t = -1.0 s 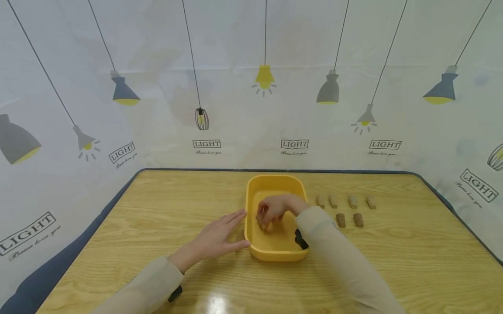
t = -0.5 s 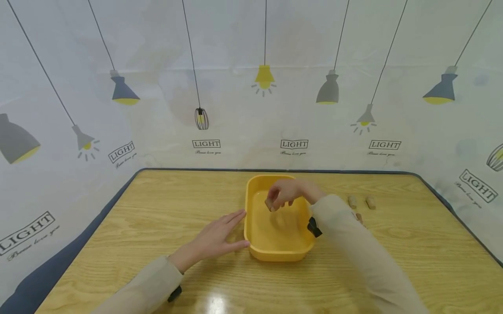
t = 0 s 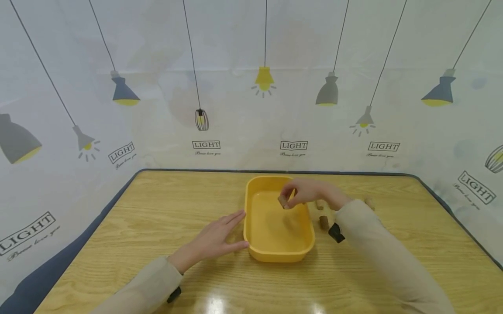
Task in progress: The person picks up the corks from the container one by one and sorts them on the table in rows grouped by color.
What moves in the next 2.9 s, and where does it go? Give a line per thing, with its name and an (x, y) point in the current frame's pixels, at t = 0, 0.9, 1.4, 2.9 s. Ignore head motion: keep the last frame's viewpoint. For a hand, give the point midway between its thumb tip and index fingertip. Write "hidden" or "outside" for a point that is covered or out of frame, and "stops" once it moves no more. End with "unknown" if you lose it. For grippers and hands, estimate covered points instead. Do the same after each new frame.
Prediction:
brown cork: (283, 201) (326, 204) (346, 219) (375, 221)
right hand: (283, 202) (322, 202) (343, 216) (368, 218)

